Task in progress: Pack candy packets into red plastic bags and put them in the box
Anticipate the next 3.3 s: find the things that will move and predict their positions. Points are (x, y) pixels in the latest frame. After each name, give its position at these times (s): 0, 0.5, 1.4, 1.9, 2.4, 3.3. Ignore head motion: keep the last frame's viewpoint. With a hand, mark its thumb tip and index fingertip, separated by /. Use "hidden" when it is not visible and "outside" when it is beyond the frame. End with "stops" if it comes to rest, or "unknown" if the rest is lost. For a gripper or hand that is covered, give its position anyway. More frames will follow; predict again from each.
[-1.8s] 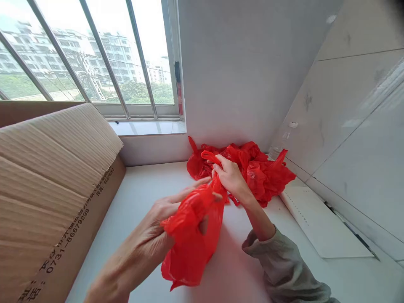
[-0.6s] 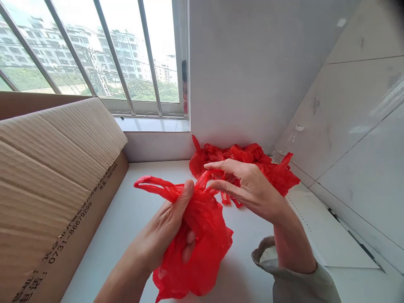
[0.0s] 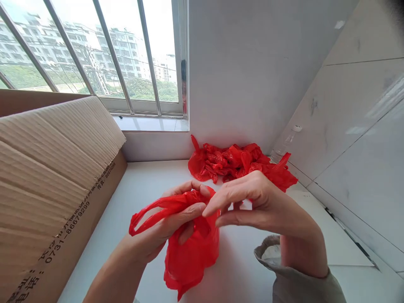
red plastic bag of candy: (193, 244) (200, 225) (208, 198) (204, 197) (197, 207) (194, 212)
left hand: (210, 202)/(208, 203) (195, 192)/(196, 201) (171, 209)/(182, 188) unknown
right hand: (212, 221)/(205, 218) (203, 172)/(185, 180) (220, 166)/(216, 166) (229, 162)/(225, 161) (224, 172)/(218, 170) (222, 177)/(218, 177)

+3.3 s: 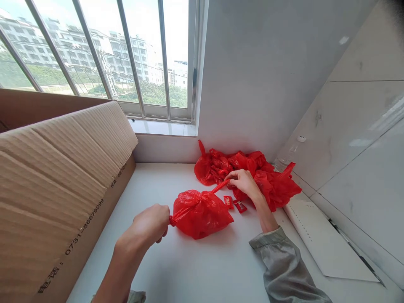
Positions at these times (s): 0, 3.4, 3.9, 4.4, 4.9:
red plastic bag of candy: (206, 168) (200, 170) (174, 244) (188, 238) (192, 237)
right hand: (228, 182)/(224, 181) (196, 184)/(197, 180) (202, 219)/(194, 217) (201, 233)/(198, 236) (194, 222)/(192, 215)

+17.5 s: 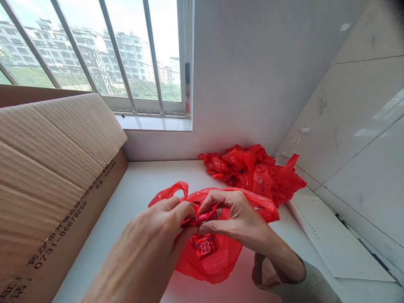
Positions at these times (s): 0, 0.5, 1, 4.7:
red plastic bag of candy: (211, 242) (211, 242) (211, 242) (170, 239)
left hand: (190, 216)/(194, 233) (189, 226)/(193, 220) (189, 225)/(180, 236) unknown
right hand: (197, 229)/(201, 223) (196, 225)/(200, 223) (199, 214)/(204, 211) (263, 155)/(263, 146)

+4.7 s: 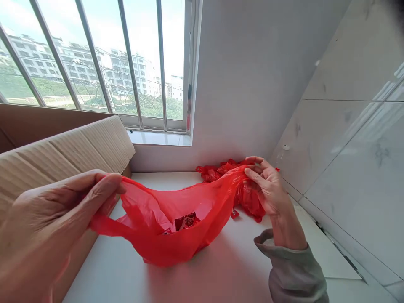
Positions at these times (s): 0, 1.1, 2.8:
red plastic bag of candy: (180, 229) (201, 221) (204, 232)
right hand: (246, 168)/(248, 162) (240, 172)/(240, 164) (200, 203)/(185, 200)

